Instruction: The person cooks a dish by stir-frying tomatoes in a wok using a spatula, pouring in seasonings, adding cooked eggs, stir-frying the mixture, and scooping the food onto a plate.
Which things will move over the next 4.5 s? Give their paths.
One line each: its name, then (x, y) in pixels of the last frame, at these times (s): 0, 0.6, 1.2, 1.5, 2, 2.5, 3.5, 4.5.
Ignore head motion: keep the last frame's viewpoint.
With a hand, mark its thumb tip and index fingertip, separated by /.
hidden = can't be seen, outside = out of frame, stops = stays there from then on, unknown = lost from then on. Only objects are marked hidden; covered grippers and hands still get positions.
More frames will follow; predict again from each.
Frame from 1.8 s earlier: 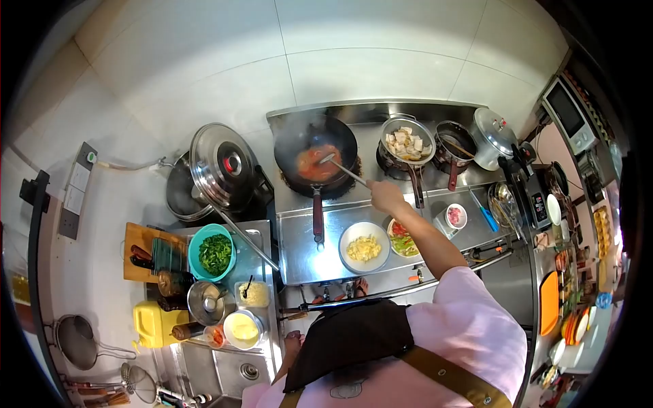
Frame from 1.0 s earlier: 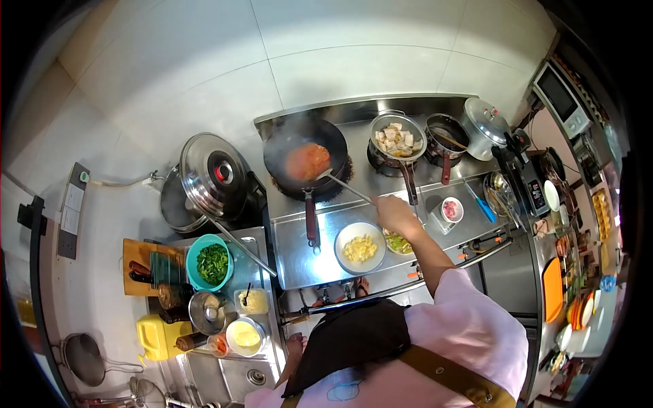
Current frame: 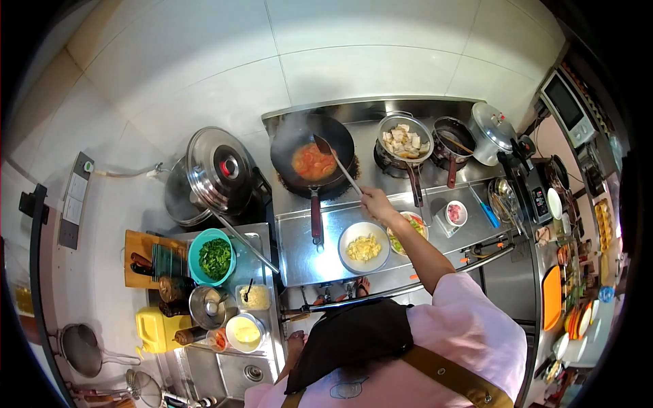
long metal spatula: (343, 168) (338, 176) (337, 176) (353, 173) (362, 174) (344, 169) (341, 171) (380, 168)
slim brown sauce bottle: (190, 336) (190, 336) (190, 336) (190, 336) (190, 336) (190, 336) (175, 319) (291, 176)
left hand: (301, 332)/(302, 338) (302, 328)/(304, 333) (304, 330)/(307, 332) (304, 327)/(305, 325) (328, 282)/(331, 281) (209, 320)/(212, 320) (185, 310)/(167, 322) (292, 190)/(280, 179)
right hand: (361, 197)/(356, 189) (355, 204)/(351, 198) (360, 206)/(356, 194) (368, 203)/(368, 193) (382, 209)/(382, 199) (372, 207)/(370, 205) (365, 193)/(363, 188) (399, 202)/(397, 191)

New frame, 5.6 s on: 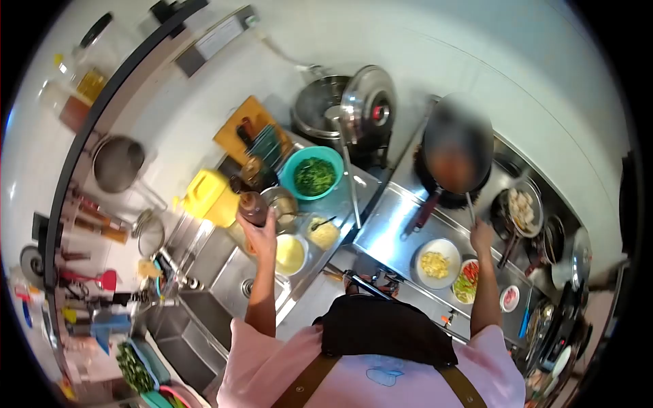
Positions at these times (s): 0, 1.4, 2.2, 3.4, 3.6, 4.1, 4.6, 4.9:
long metal spatula: (470, 206) (461, 194) (467, 193) stops
slim brown sauce bottle: (253, 209) hidden (234, 217) stops
dark oyster sauce bottle with red and green label: (239, 185) (223, 202) (432, 140) (358, 162) (257, 185) (237, 192) stops
left hand: (273, 209)/(242, 203) (220, 197)/(216, 194) (449, 140)/(440, 126) (363, 156)/(353, 144) (273, 182)/(257, 177) (247, 190)/(228, 192) (266, 175)/(250, 171) (256, 162)/(243, 158)
right hand: (473, 226)/(474, 222) (450, 211)/(453, 200) (467, 223)/(469, 216) (416, 176)/(401, 174) (406, 202)/(400, 198) (425, 222)/(424, 215) (418, 225)/(419, 214) (375, 218)/(373, 208)

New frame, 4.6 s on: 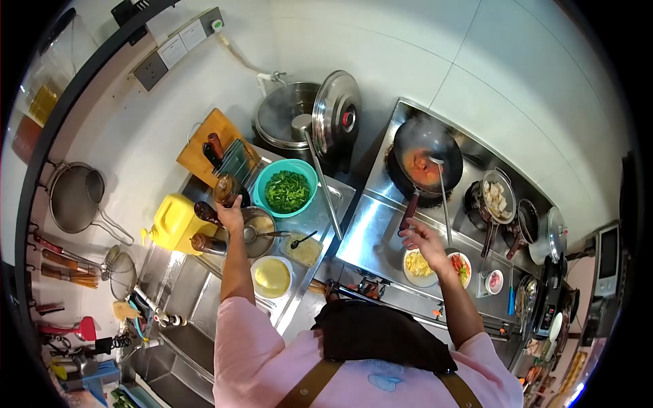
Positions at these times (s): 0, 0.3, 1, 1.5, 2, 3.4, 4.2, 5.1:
long metal spatula: (444, 199) (444, 199) (449, 184) (461, 182) (447, 185) (446, 199) stops
large soy sauce bottle with yellow cap: (230, 192) (232, 187) (417, 154) (473, 106) (446, 114) (240, 189) stops
white bowl with blue rim: (419, 265) (419, 265) (419, 265) (419, 265) (419, 265) (419, 265) (419, 265) (390, 266)
left hand: (239, 196)/(221, 193) (234, 185)/(218, 180) (421, 146)/(411, 137) (479, 109)/(471, 97) (450, 107)/(438, 98) (245, 190)/(223, 186) (394, 265)/(390, 258) (373, 276)/(376, 272)
right hand: (410, 232)/(407, 220) (368, 230)/(363, 221) (453, 206)/(455, 202) (470, 213)/(472, 205) (456, 211)/(458, 205) (459, 232)/(460, 225) (463, 220)/(458, 222) (471, 217)/(470, 216)

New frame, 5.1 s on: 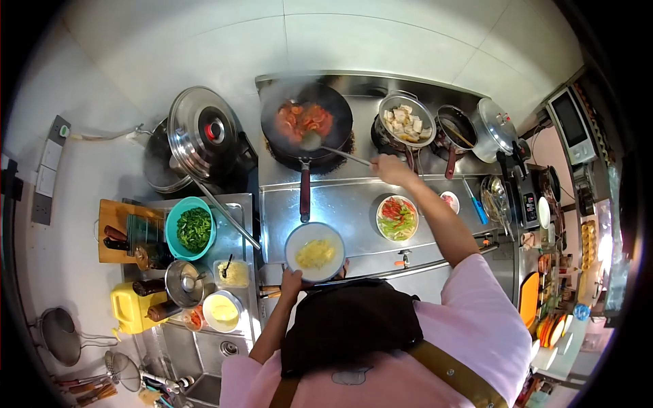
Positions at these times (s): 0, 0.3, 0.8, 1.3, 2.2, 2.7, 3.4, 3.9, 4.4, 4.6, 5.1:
long metal spatula: (342, 154) (340, 147) (344, 156) (368, 148) (373, 154) (345, 142) (333, 149) (337, 147) (321, 155) (336, 150) (333, 152)
white bowl with blue rim: (314, 252) (276, 257) (257, 195) (290, 121) (295, 89) (256, 156) (309, 241) (336, 232) stops
left hand: (300, 271)/(303, 264) (265, 281)/(267, 271) (246, 221)/(251, 213) (277, 129)/(269, 115) (278, 101)/(271, 85) (246, 182)/(233, 168) (297, 262)/(294, 249) (325, 248)/(319, 239) (290, 267)/(287, 263) stops
right hand: (371, 165)/(371, 163) (364, 164)/(364, 165) (370, 170)/(369, 172) (380, 179)/(381, 179) (380, 189)/(381, 184) (357, 176)/(357, 173) (354, 179)/(353, 181) (348, 177)/(350, 174) (340, 184)/(342, 182) (345, 181)/(346, 179) (350, 180)/(347, 184)

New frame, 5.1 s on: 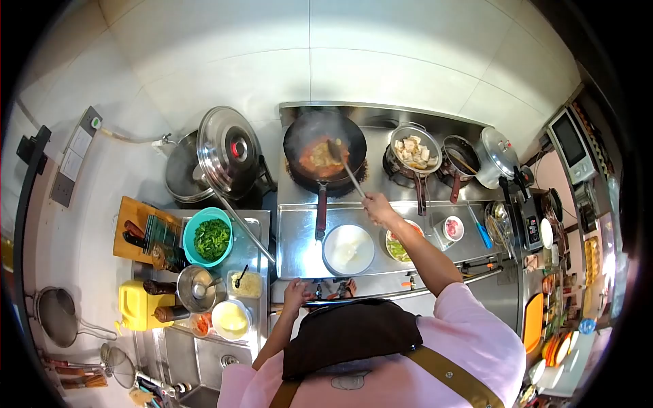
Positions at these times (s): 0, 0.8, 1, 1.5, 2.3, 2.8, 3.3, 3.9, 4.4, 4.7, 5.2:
long metal spatula: (350, 173) (353, 159) (367, 140) (352, 136) (344, 158) (376, 162) (345, 152) (337, 130) (347, 154) (357, 171) (354, 179)
right hand: (364, 199)/(361, 202) (378, 175)/(378, 174) (393, 144)/(395, 148) (383, 139)/(383, 139) (385, 168)/(371, 159) (409, 169)/(404, 166) (368, 136)/(372, 138) (364, 149)/(364, 142) (366, 177)/(366, 173) (367, 199)/(368, 196) (373, 211)/(369, 212)

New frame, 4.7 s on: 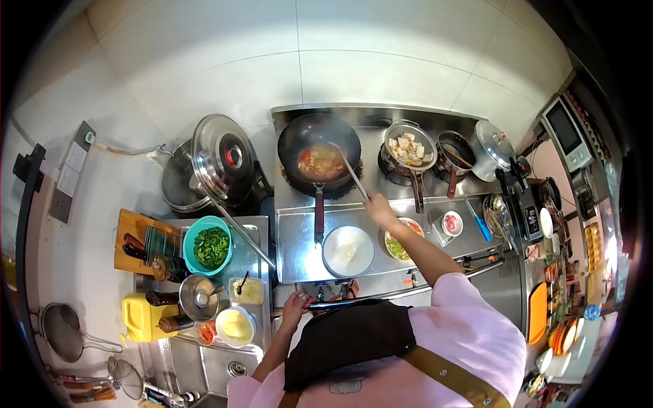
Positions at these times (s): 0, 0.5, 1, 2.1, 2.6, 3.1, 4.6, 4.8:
long metal spatula: (352, 172) (349, 181) (365, 180) (340, 182) (341, 175) (360, 184) (356, 167) (348, 172)
right hand: (363, 199)/(364, 197) (370, 212)/(366, 212) (371, 208)/(369, 210) (356, 209)/(355, 211) (354, 198)/(351, 199) (384, 199)/(383, 197) (384, 187)/(379, 188) (374, 192)/(369, 192)

